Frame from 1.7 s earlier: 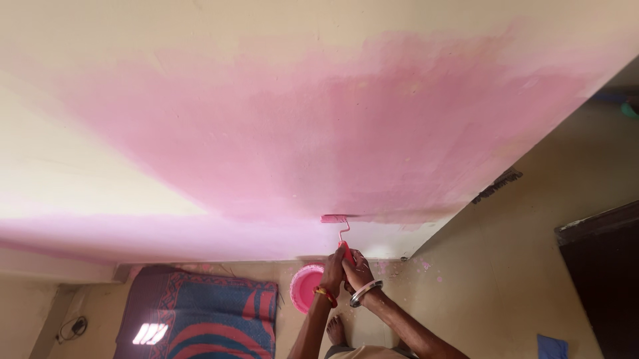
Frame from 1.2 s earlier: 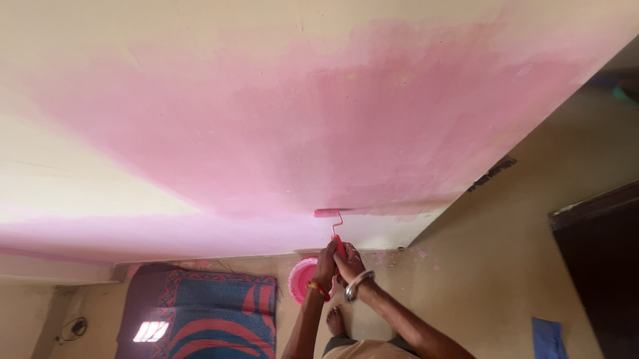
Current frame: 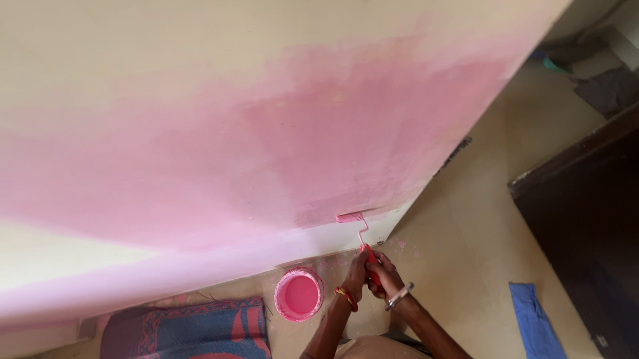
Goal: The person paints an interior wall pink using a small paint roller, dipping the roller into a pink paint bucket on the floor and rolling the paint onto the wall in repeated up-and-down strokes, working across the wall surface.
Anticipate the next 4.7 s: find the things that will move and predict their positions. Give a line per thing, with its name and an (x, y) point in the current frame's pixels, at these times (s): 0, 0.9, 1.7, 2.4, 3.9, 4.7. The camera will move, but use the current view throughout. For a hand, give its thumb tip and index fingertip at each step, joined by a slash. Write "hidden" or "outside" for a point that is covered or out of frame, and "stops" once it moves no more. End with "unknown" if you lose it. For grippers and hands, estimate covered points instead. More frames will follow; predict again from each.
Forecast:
small paint roller with red handle: (361, 233) (356, 228) (338, 227) (342, 231) (351, 222) (357, 233)
left hand: (366, 244)/(380, 254) (355, 245)/(374, 259) (340, 247)/(357, 261) (343, 246)/(358, 261) (353, 243)/(365, 252) (353, 252)/(369, 264)
right hand: (369, 263)/(366, 253) (366, 259)/(360, 250) (352, 263)/(348, 252) (354, 264)/(350, 255) (361, 256)/(356, 245) (365, 268)/(360, 258)

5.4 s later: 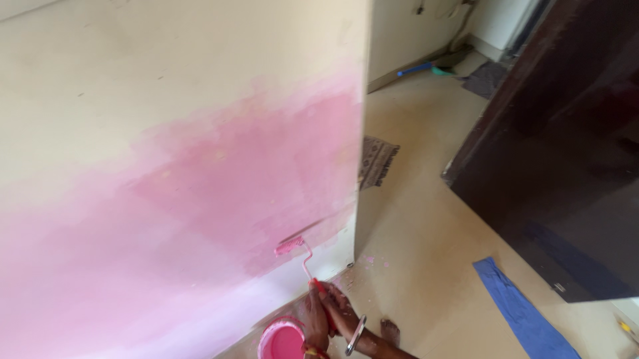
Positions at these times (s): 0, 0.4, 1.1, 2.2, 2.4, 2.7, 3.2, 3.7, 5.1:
small paint roller with red handle: (306, 261) (302, 232) (292, 213) (289, 179) (311, 237) (307, 197) (318, 208) (331, 140) (343, 210)
left hand: (312, 283)/(330, 289) (309, 263)/(328, 268) (299, 244)/(313, 247) (292, 213)/(302, 211) (317, 253)/(326, 254) (313, 221)/(322, 224) (326, 233)/(332, 235) (333, 174)/(345, 180) (348, 232)/(358, 239)
right hand: (323, 290)/(315, 283) (327, 272)/(318, 258) (318, 251)/(308, 236) (311, 217)/(301, 202) (326, 260)/(319, 246) (328, 231)/(319, 217) (335, 244)/(327, 229) (352, 188)/(339, 178) (362, 242)/(352, 237)

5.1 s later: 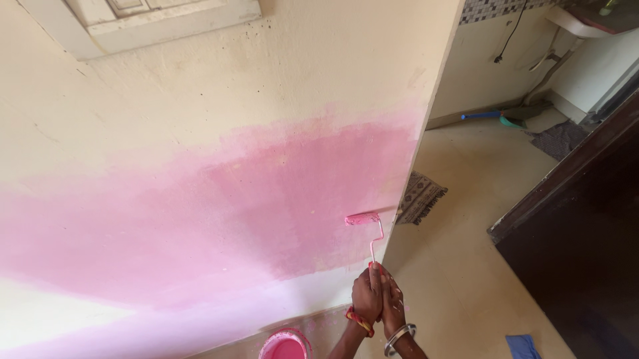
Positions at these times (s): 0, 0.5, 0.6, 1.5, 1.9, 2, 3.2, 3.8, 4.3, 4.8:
small paint roller with red handle: (373, 240) (403, 173) (392, 206) (393, 229) (371, 254) (365, 243) (358, 221) (356, 219) (352, 239) (365, 188)
left hand: (373, 263)/(383, 273) (401, 204)/(405, 211) (390, 232)/(394, 236) (394, 253)/(400, 260) (374, 272)/(384, 283) (366, 267)/(382, 280) (354, 249)/(360, 250) (348, 251)/(360, 251) (347, 262)/(356, 269) (353, 222)/(362, 223)
right hand: (385, 277)/(376, 270) (412, 221)/(402, 205) (403, 246)/(393, 231) (402, 268)/(395, 253) (383, 291)/(377, 279) (378, 280)/(372, 267) (368, 261)/(361, 246) (359, 260)/(354, 250) (360, 263)/(356, 250) (373, 241)/(368, 226)

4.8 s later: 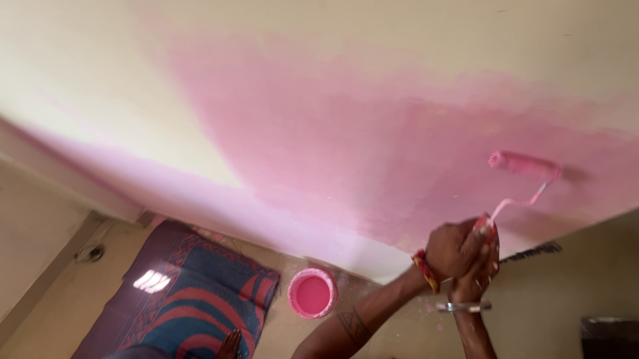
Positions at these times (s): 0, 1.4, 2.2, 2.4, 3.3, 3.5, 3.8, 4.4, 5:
small paint roller with red handle: (509, 201) (427, 241) (413, 252) (441, 212) (438, 180) (436, 179) (391, 241) (411, 169) (396, 158)
left hand: (480, 229)/(485, 235) (419, 256)/(418, 272) (408, 262)/(413, 283) (429, 232)/(433, 247) (421, 202)/(423, 216) (419, 196)/(424, 209) (388, 246)/(392, 269) (395, 186)/(403, 203) (378, 181)/(391, 198)
right hand: (475, 257)/(475, 239) (416, 276)/(418, 260) (406, 282)/(408, 268) (428, 253)/(429, 236) (422, 225)/(420, 207) (417, 219)/(416, 201) (384, 272)/(387, 257) (396, 211)/(399, 194) (388, 209)/(387, 194)

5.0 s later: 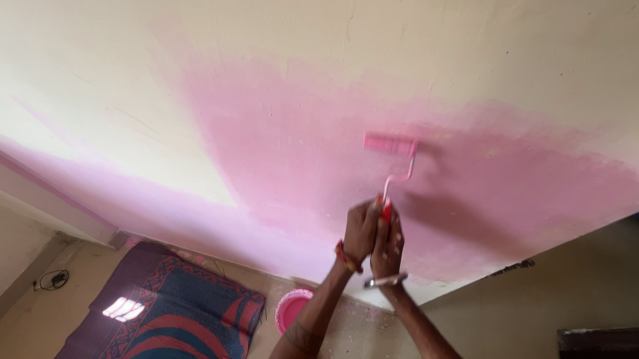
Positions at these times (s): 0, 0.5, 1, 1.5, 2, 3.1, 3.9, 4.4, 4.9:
small paint roller with red handle: (391, 177) (364, 242) (364, 161) (356, 254) (365, 185) (389, 247) (474, 232) (456, 266) (478, 264)
left hand: (378, 199)/(389, 215) (357, 248)/(368, 270) (353, 180)/(362, 200) (350, 257)/(357, 285) (353, 202)/(361, 219) (383, 261)/(387, 277) (468, 251)/(466, 267) (453, 283)/(449, 295) (473, 278)/(473, 276)
right hand: (383, 226)/(381, 211) (360, 274)/(361, 262) (362, 210)/(363, 194) (352, 282)/(353, 272) (360, 226)/(363, 209) (383, 280)/(386, 265) (456, 271)/(459, 253) (448, 300)/(439, 288) (469, 288)/(454, 275)

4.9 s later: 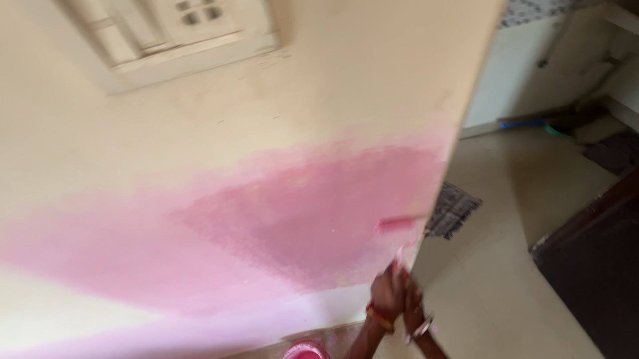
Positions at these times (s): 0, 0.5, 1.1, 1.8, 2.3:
small paint roller with red handle: (403, 246) (432, 221) (405, 267) (405, 274) (399, 320)
left hand: (400, 264)/(403, 260) (422, 245)/(419, 239) (407, 283)/(410, 285) (407, 286)/(409, 287) outside
right hand: (406, 273)/(396, 265) (425, 259)/(417, 245) (417, 291)/(407, 283) (407, 294)/(393, 293) (407, 343)/(402, 343)

